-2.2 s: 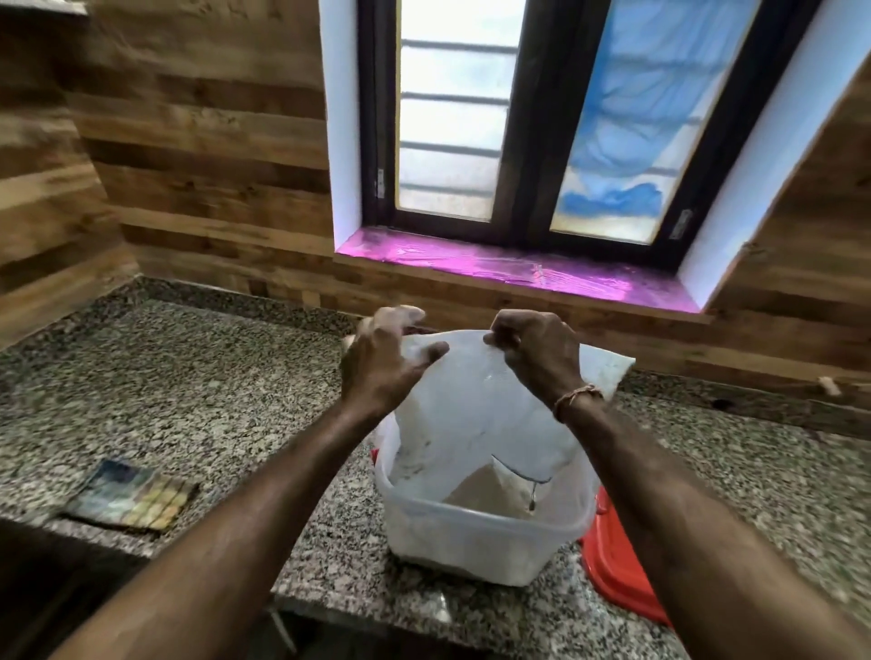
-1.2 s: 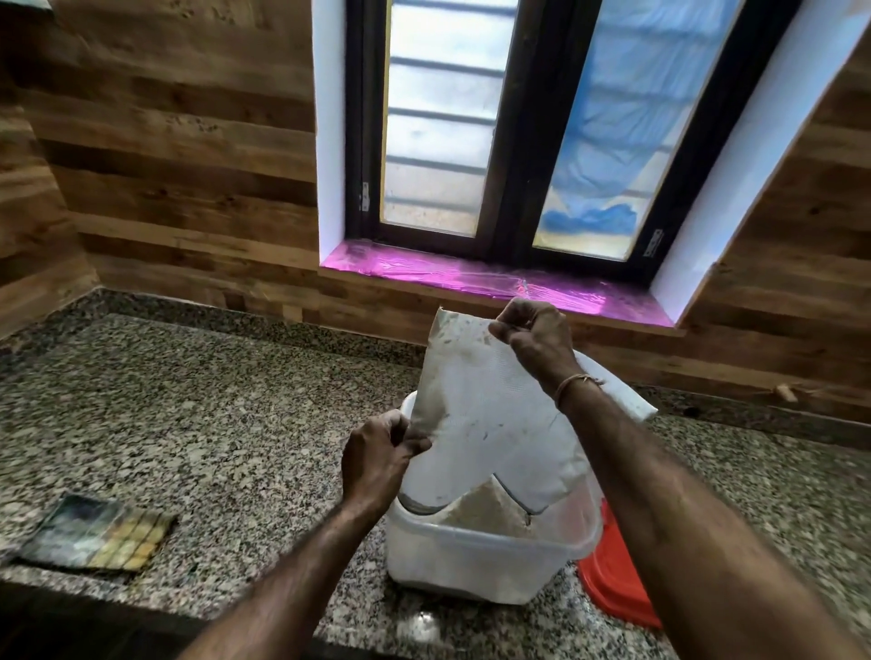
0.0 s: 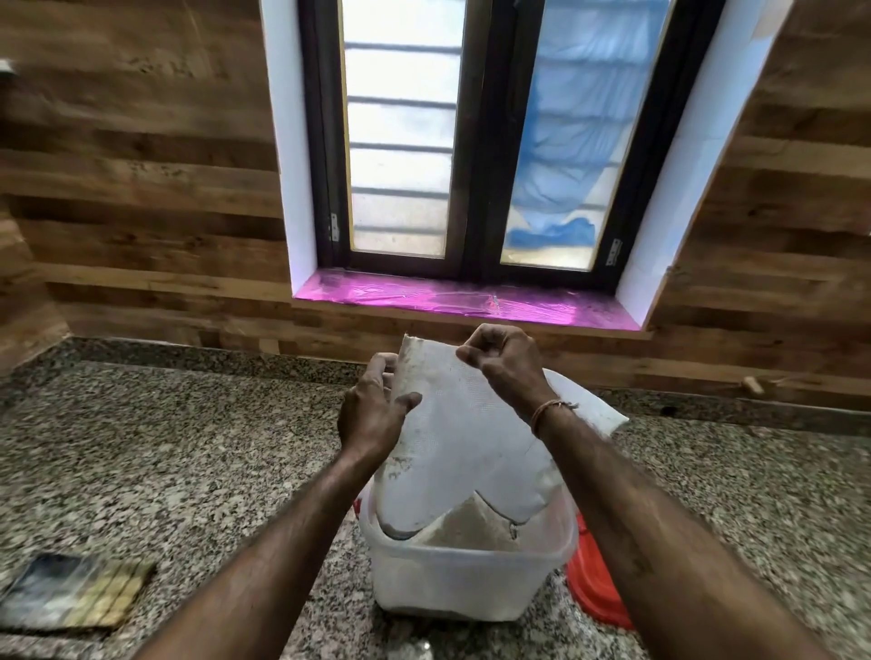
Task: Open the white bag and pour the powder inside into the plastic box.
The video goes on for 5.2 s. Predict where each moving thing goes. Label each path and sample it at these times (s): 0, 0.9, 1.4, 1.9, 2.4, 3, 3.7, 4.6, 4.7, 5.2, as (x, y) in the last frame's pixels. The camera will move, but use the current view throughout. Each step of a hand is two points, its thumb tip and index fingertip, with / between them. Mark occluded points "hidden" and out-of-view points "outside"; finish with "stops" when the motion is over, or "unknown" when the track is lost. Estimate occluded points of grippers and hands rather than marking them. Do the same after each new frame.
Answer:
white plastic bag: (476, 433) (475, 445) (470, 445) (465, 443) (458, 431) (463, 421) (463, 405) (384, 383) (346, 390) (255, 463)
left hand: (425, 396)/(407, 368) (421, 399)/(389, 343) (422, 384)/(367, 317) (403, 423)/(400, 416) (396, 416)/(391, 407) (385, 426)/(377, 408) (394, 430)/(391, 418) (289, 395)/(282, 403) (245, 413)/(236, 424) (186, 513)/(181, 526)
right hand: (455, 354)/(464, 359) (473, 369)/(488, 375) (458, 374)/(473, 376) (468, 365)/(483, 366) (558, 415)/(553, 402) (546, 420)/(543, 401) (539, 428)/(536, 415) (467, 346)/(489, 338) (421, 338)/(437, 336) (305, 394)/(296, 379)

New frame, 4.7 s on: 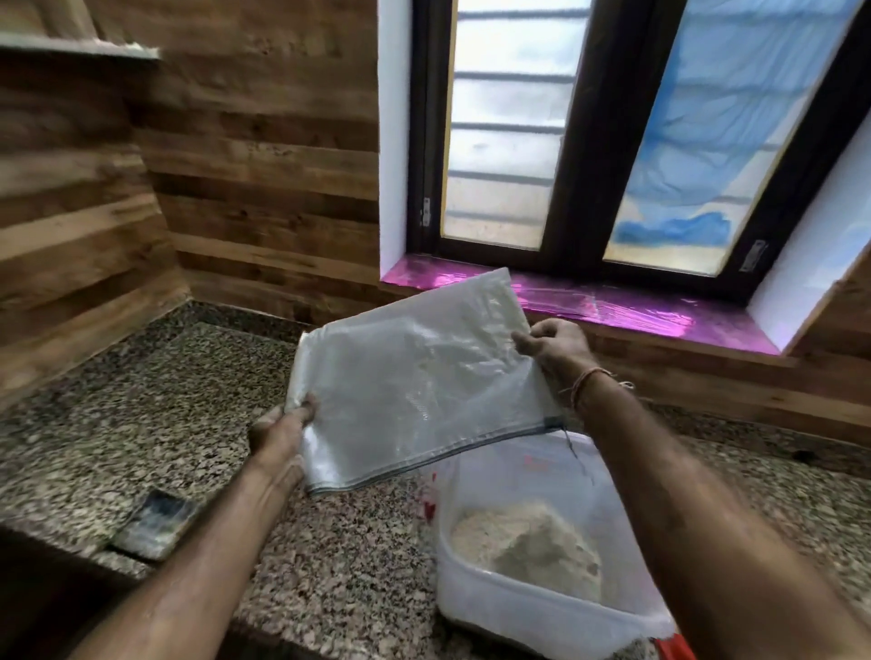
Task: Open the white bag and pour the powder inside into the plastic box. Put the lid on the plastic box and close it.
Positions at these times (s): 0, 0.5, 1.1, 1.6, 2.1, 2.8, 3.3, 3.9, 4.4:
white plastic bag: (422, 384) (332, 442) (329, 483) (311, 474) stops
translucent plastic box: (542, 551) (542, 551) (542, 551) (542, 551) (542, 551) (502, 502) (515, 501) (531, 509) (534, 548)
red plastic lid: (676, 649) (676, 649) (676, 649) (676, 649) (676, 649) (736, 626) (682, 628) (754, 597) (743, 473)
left hand: (324, 396)/(315, 405) (265, 478)/(260, 490) (286, 502)/(245, 468) (382, 420)/(360, 395) (643, 515)/(590, 454) (682, 534)/(658, 477) (684, 537)/(657, 478) (695, 536)/(656, 480) (672, 424)/(640, 428)
right hand: (507, 340)/(526, 340) (380, 381)/(373, 364) (370, 441)/(388, 422) (414, 395)/(438, 379) (674, 501)/(692, 490) outside/(866, 659) outside/(817, 628) (864, 629)/outside (836, 492)/(868, 503)

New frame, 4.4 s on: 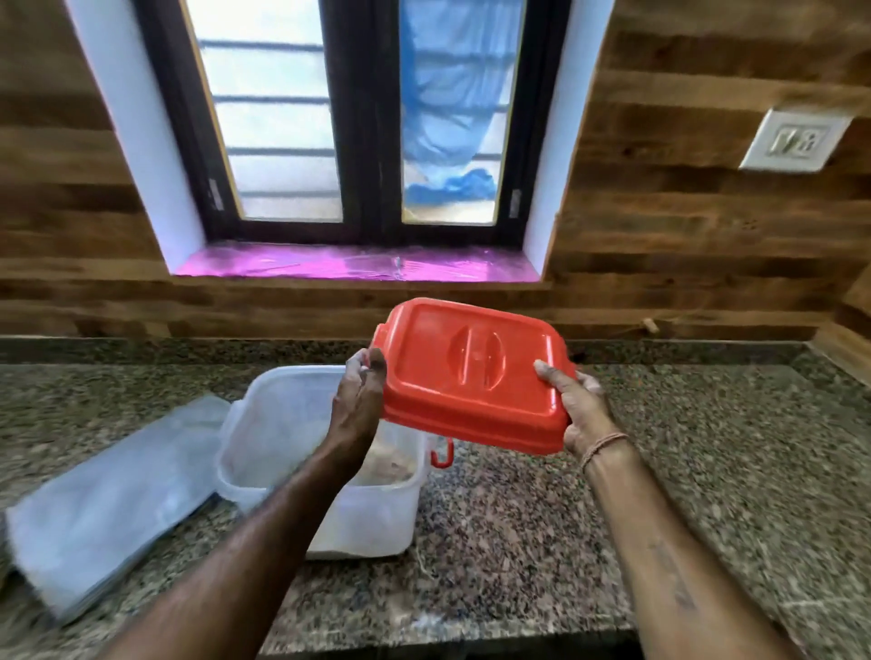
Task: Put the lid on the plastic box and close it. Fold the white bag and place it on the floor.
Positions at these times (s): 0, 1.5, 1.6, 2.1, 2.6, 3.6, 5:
white plastic bag: (116, 501) (116, 501) (116, 501) (116, 501) (116, 501) (116, 501) (159, 496)
translucent plastic box: (324, 460) (324, 460) (301, 506) (304, 507) (317, 502) (373, 376) (347, 361)
red plastic lid: (474, 372) (339, 422) (337, 421) (332, 421) (336, 416) (373, 320) (351, 310)
left hand: (382, 341)/(385, 354) (258, 407)/(230, 440) (260, 408)/(222, 423) (248, 410)/(221, 388) (259, 396)/(249, 417) (326, 304)/(315, 318) (127, 465)/(88, 447)
right hand: (531, 368)/(556, 371) (387, 411)/(443, 419) (386, 408)/(436, 419) (388, 403)/(424, 405) (400, 395)/(419, 410) (421, 308)/(433, 318) (166, 494)/(214, 507)

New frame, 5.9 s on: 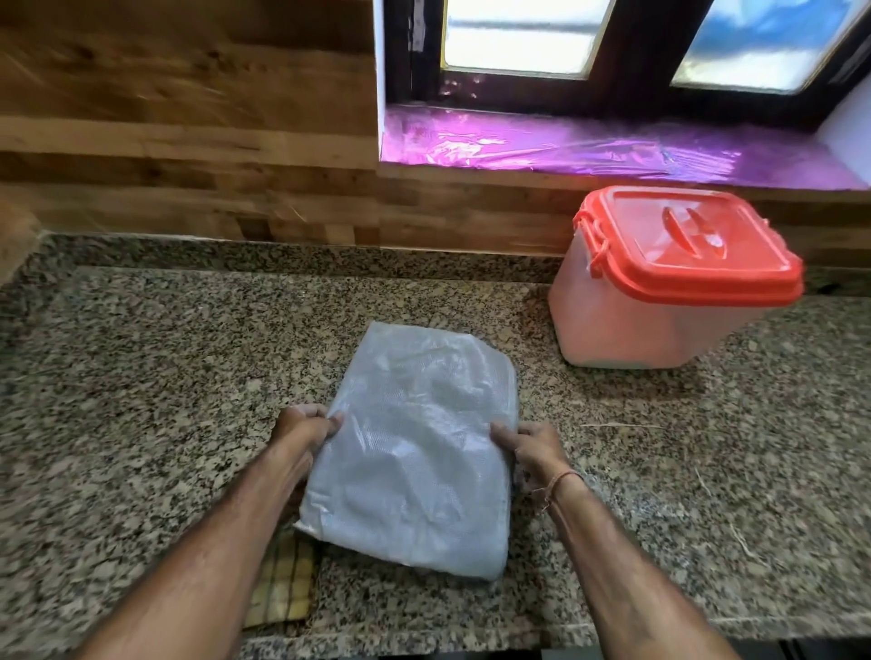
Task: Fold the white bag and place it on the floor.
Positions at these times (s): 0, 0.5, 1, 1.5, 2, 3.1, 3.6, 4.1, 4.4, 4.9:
white plastic bag: (419, 442) (433, 375) (435, 426) (438, 449) (438, 450) (447, 413) (447, 385) (437, 432) (440, 455) (425, 420)
left hand: (345, 418)/(339, 420) (355, 342)/(357, 358) (362, 464)/(348, 466) (372, 467)/(361, 471) (381, 496)/(351, 417) (413, 383)/(405, 402) (391, 360)/(399, 381) (392, 437)/(384, 460) (404, 474)/(375, 454) (400, 442)/(388, 434)
right hand: (489, 426)/(492, 438) (525, 338)/(516, 361) (509, 454)/(527, 466) (520, 462)/(529, 473) (508, 449)/(510, 464) (500, 387)/(504, 410) (510, 359)/(501, 387) (497, 436)/(505, 461) (497, 471)/(506, 462) (498, 424)/(502, 426)

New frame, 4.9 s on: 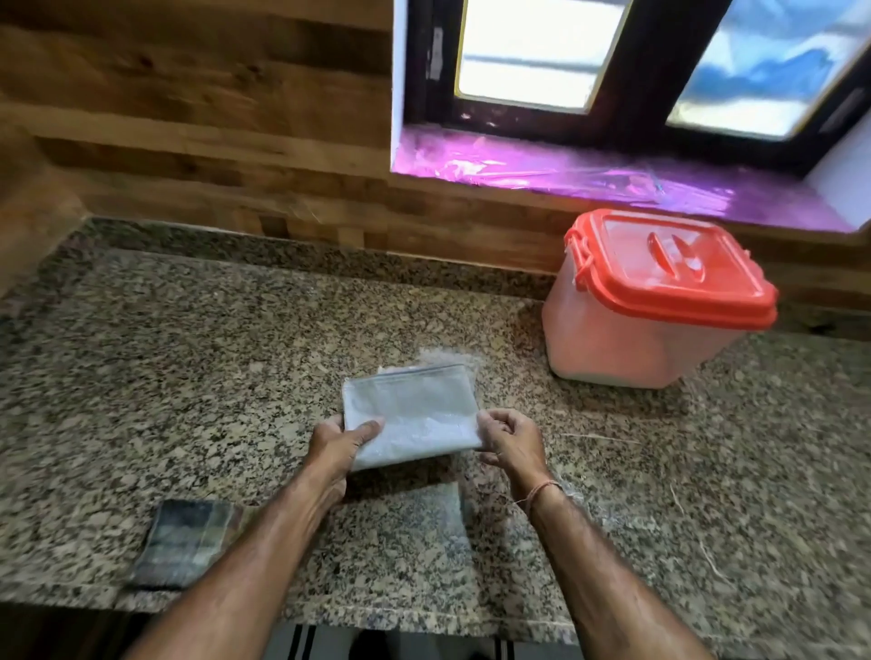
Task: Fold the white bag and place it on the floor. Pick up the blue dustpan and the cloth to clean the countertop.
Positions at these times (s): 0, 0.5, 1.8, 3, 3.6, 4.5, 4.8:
white plastic bag: (412, 415) (117, 622) outside outside hidden hidden hidden
left hand: (383, 426)/(373, 419) outside outside outside outside outside outside
right hand: (477, 417)/(482, 420) (282, 550)/(296, 545) outside outside outside outside outside

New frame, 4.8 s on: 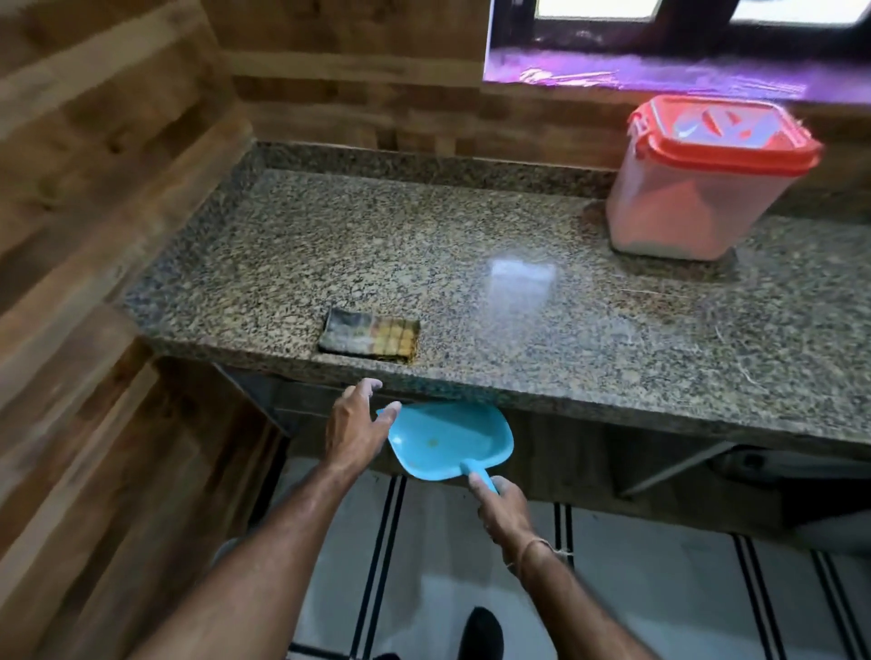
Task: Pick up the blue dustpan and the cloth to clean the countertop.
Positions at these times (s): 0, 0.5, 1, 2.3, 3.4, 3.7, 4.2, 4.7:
blue dustpan: (449, 440) (437, 423) (422, 402) (463, 415) (567, 437) (586, 445) (606, 442) (618, 433)
checked cloth: (370, 335) (384, 343) (387, 336) (431, 338) (517, 350) (549, 338) (605, 353) (613, 327)
left hand: (396, 404)/(379, 387) (385, 331)/(377, 296) (393, 311)/(385, 292) (439, 335)/(419, 338) (531, 353)/(528, 355) (561, 335)/(568, 337) (623, 347)/(630, 349) (630, 321)/(629, 324)
right hand: (470, 470)/(480, 500) (461, 462)/(465, 489) (439, 443)/(442, 458) (471, 458)/(471, 476) (580, 485)/(580, 501) (602, 496)/(600, 509) (612, 484)/(612, 497) (626, 471)/(618, 477)

